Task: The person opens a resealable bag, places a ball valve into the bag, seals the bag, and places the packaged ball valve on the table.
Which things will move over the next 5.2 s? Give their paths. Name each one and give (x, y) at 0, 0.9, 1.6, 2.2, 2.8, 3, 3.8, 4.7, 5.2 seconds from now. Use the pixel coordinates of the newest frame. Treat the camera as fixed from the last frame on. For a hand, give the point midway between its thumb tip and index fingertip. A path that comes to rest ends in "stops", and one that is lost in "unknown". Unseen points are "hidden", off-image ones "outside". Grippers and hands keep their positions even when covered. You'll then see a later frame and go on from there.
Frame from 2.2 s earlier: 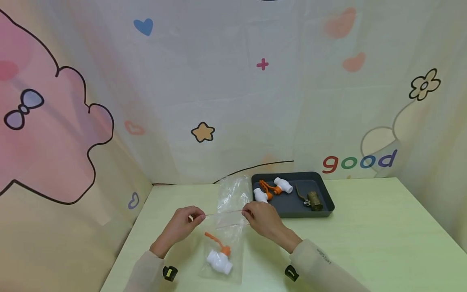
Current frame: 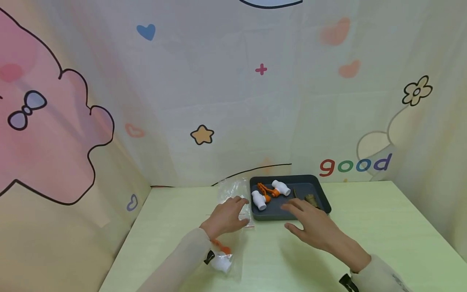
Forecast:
clear resealable bag with red zip line: (233, 194) (234, 196) (234, 195) (239, 193) (248, 186) (254, 184) (267, 186) (268, 197) (269, 192)
left hand: (249, 207) (248, 214) (246, 210) (246, 189) (244, 177) (246, 176) (260, 185) (269, 190) (267, 192)
right hand: (281, 213) (286, 216) (286, 215) (284, 210) (277, 197) (275, 195) (268, 197) stops

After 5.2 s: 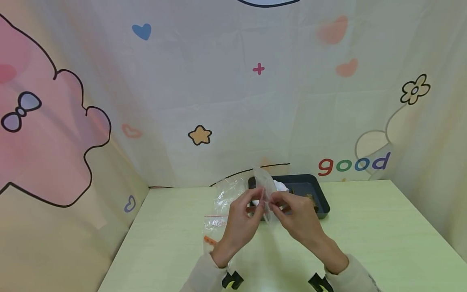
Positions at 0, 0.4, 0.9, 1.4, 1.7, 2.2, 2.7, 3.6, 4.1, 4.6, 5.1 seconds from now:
clear resealable bag with red zip line: (266, 193) (265, 196) (267, 192) (261, 200) (260, 206) (257, 220) (251, 226) (251, 227) (253, 226) stops
left hand: (265, 193) (257, 193) (249, 197) (248, 199) (248, 202) (245, 205) (244, 207) (245, 208) (246, 208) stops
right hand: (269, 200) (279, 196) (286, 195) (281, 201) (275, 206) (277, 202) (286, 184) (288, 186) (290, 190) (290, 188) (293, 185)

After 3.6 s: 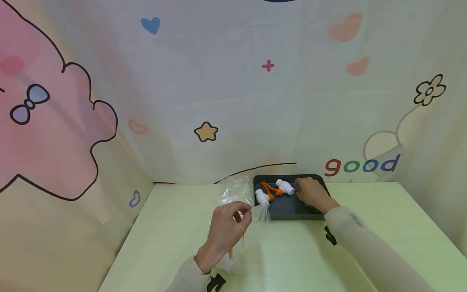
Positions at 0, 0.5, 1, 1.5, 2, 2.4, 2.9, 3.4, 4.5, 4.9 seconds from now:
clear resealable bag with red zip line: (257, 226) (258, 225) (259, 225) (261, 225) (260, 224) (258, 224) (260, 221) (263, 219) stops
brass ball valve with lever handle: hidden hidden hidden (316, 203) (320, 200) (316, 199) (315, 190) (315, 184) (290, 195) (278, 204)
left hand: (251, 207) (252, 207) (254, 207) (255, 207) (254, 206) (252, 204) (254, 204) (256, 203) (260, 200) (262, 200)
right hand: (294, 186) (295, 190) (295, 188) (299, 184) (310, 182) (312, 184) (314, 179) (317, 175) (300, 194) (286, 203)

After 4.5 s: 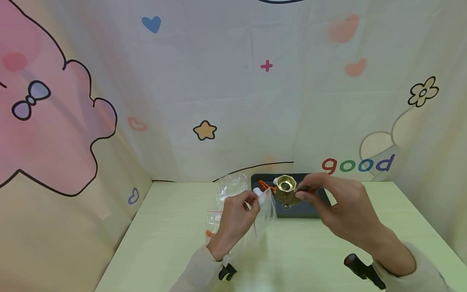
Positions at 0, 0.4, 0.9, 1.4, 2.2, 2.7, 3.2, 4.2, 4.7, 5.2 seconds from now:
brass ball valve with lever handle: (287, 191) (275, 199) (274, 204) (270, 207) (268, 203) (268, 203) (267, 204) (266, 228) (264, 233) (258, 230)
right hand: (297, 190) (283, 199) (280, 199) (275, 201) (279, 198) (279, 197) (273, 200) (265, 211) (267, 213) (274, 205)

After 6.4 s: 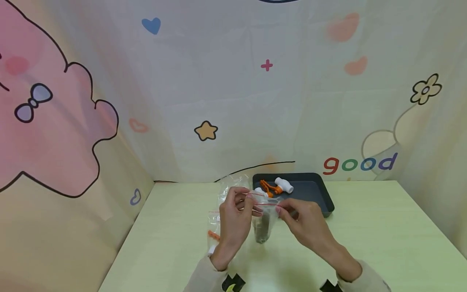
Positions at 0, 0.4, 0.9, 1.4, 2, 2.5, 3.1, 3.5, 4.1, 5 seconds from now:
clear resealable bag with red zip line: (264, 218) (268, 220) (275, 227) (278, 230) stops
brass ball valve with lever handle: (262, 228) (271, 233) (281, 239) (276, 244) (277, 246) (278, 244) stops
left hand: (252, 191) (249, 193) (255, 195) (276, 201) (275, 205) (272, 205) (270, 205) (269, 204) (267, 206) (263, 207)
right hand: (275, 207) (280, 200) (283, 201) (280, 205) (279, 205) (280, 205) (281, 204) (282, 204) stops

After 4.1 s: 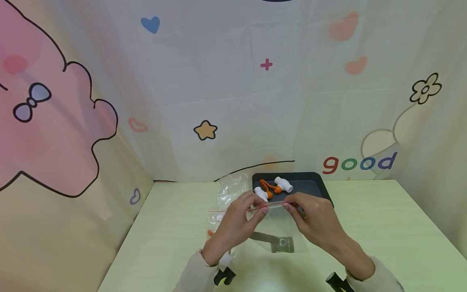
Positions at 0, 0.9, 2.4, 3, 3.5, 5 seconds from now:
brass ball valve with lever handle: (279, 243) (280, 243) (282, 242) (285, 240) (286, 239) (291, 241)
left hand: (266, 206) (262, 206) (258, 209) (256, 209) stops
right hand: (283, 203) (284, 202) (288, 201) (290, 201) (292, 200) (299, 199)

